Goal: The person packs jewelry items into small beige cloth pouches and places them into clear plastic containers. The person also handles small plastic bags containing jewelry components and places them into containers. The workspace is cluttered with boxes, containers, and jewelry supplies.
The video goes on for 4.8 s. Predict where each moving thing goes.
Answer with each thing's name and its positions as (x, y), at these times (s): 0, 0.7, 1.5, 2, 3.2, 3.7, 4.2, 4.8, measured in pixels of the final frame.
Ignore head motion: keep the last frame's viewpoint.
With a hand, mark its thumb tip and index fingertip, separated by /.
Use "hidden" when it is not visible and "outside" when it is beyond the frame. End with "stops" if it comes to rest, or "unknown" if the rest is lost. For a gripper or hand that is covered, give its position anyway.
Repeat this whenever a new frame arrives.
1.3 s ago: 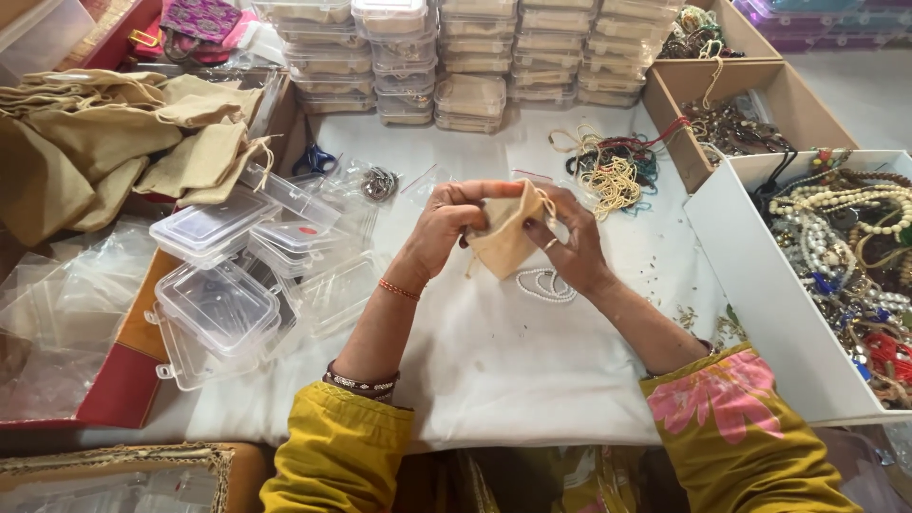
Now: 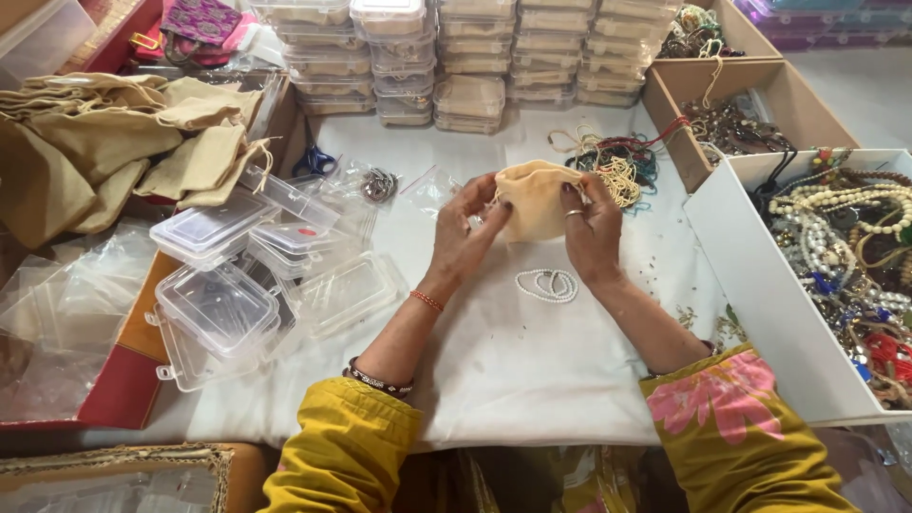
beige cloth drawstring pouch: (536, 201) (512, 234) (505, 206) (521, 195) (526, 229) (530, 232) (513, 231) (509, 211)
left hand: (505, 202)/(504, 185) (500, 208)/(508, 216) (497, 202)/(501, 200) (527, 243)/(526, 187) (514, 220)/(517, 206) (519, 231)/(522, 197) (491, 224)/(502, 219) (473, 191)/(490, 193)
right hand: (564, 188)/(560, 185) (537, 205)/(528, 197) (541, 206)/(544, 185) (529, 215)/(523, 198) (540, 211)/(534, 193) (540, 217)/(541, 209) (544, 229)/(528, 216) (522, 222)/(520, 203)

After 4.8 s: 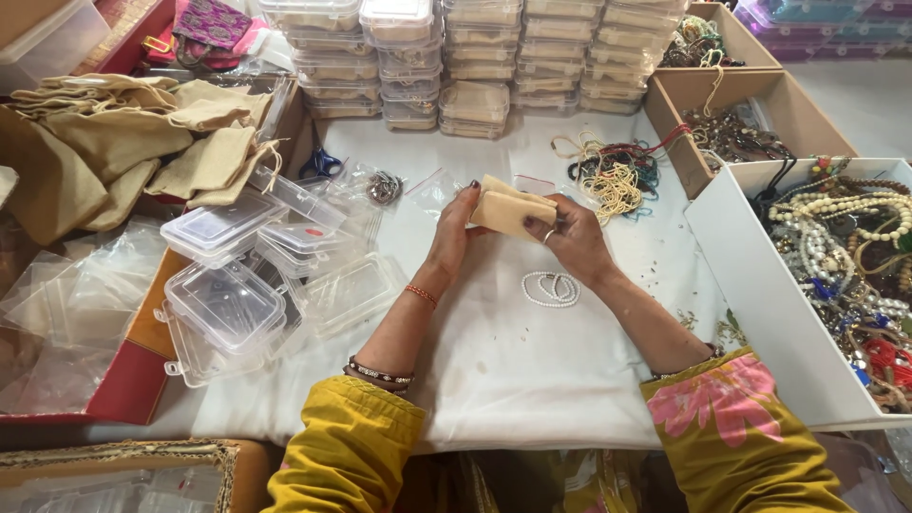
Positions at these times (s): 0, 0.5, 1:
beige cloth drawstring pouch: (513, 212) (522, 227) (566, 178)
left hand: (478, 192)/(494, 193) (511, 213)/(511, 209) (450, 195)/(437, 167)
right hand: (526, 223)/(524, 204) (528, 225)/(523, 208) (575, 179)/(574, 174)

